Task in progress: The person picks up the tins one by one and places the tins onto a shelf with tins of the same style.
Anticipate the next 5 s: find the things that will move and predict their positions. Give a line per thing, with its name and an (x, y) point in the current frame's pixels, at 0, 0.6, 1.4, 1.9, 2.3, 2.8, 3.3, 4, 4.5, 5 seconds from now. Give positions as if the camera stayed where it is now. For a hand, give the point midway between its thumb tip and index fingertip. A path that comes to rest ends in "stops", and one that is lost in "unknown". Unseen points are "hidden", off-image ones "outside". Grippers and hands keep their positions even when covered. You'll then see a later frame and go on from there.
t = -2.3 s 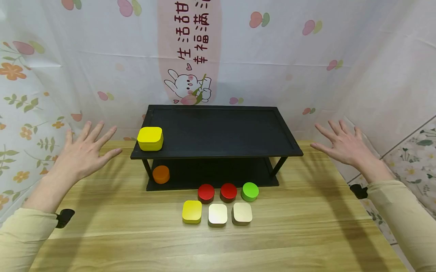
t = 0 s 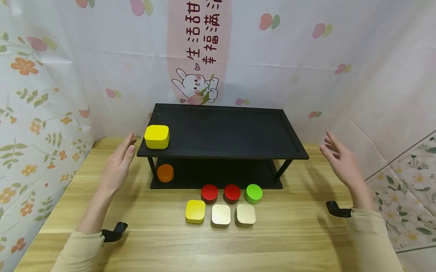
left hand: (135, 138) (141, 140) (144, 140) (143, 141) stops
right hand: (328, 139) (325, 143) (330, 146) (329, 147) (320, 151) (301, 158) (279, 172) (260, 185) (252, 194) (247, 204)

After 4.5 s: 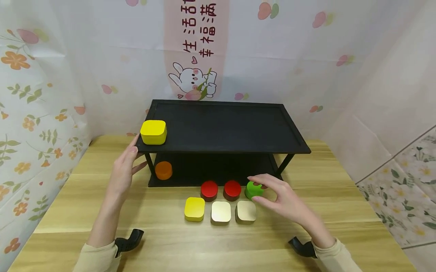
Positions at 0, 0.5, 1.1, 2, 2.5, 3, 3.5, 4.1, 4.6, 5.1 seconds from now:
gold square tin: (246, 212) (246, 212) (246, 212) (247, 213) (247, 213) (246, 211) (246, 206) (242, 196) (238, 189) (229, 178)
right hand: (252, 191) (248, 201) (244, 210) (245, 215) (245, 215) (245, 212) (245, 206) (240, 197) (235, 189) (225, 177)

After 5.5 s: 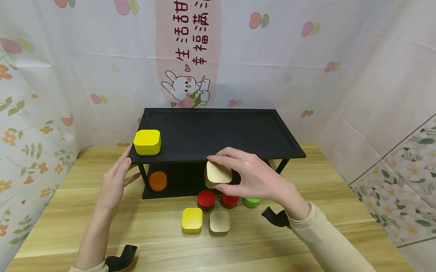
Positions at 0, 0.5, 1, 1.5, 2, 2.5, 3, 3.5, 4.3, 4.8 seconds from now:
gold square tin: (219, 175) (209, 156) (203, 146) (195, 140) (191, 139) stops
right hand: (215, 174) (205, 157) (200, 145) (192, 140) (187, 139) (185, 141) (185, 141) (185, 141) (189, 137) (199, 139)

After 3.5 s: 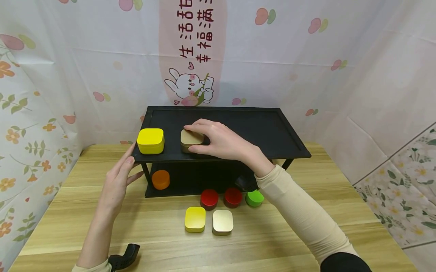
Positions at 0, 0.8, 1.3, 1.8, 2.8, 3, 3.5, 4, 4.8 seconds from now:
right hand: (189, 140) (193, 136) (203, 139) (215, 151) (224, 180) (223, 185) (223, 199) (222, 207) (222, 216)

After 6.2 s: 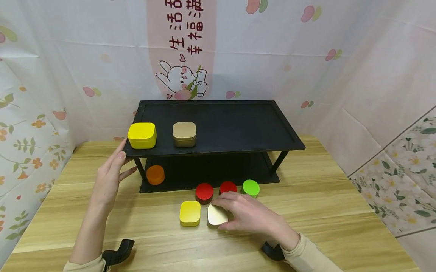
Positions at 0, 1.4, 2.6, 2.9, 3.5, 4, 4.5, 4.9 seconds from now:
gold square tin: (217, 216) (218, 206) (223, 177) (224, 171) (227, 152) (228, 137) (225, 132) (223, 132)
right hand: (217, 218) (217, 208) (223, 179) (222, 173) (227, 152) (228, 137) (225, 131) (223, 131)

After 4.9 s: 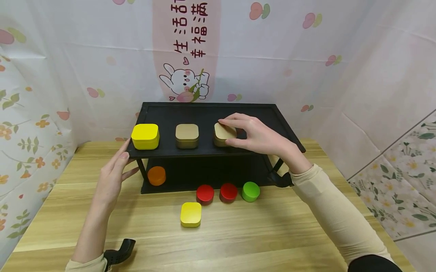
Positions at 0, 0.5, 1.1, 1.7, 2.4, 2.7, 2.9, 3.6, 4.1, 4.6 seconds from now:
right hand: (225, 133) (223, 134) (223, 134) (228, 132) (238, 144) (237, 155) (234, 161) (208, 188) (196, 199) (187, 209)

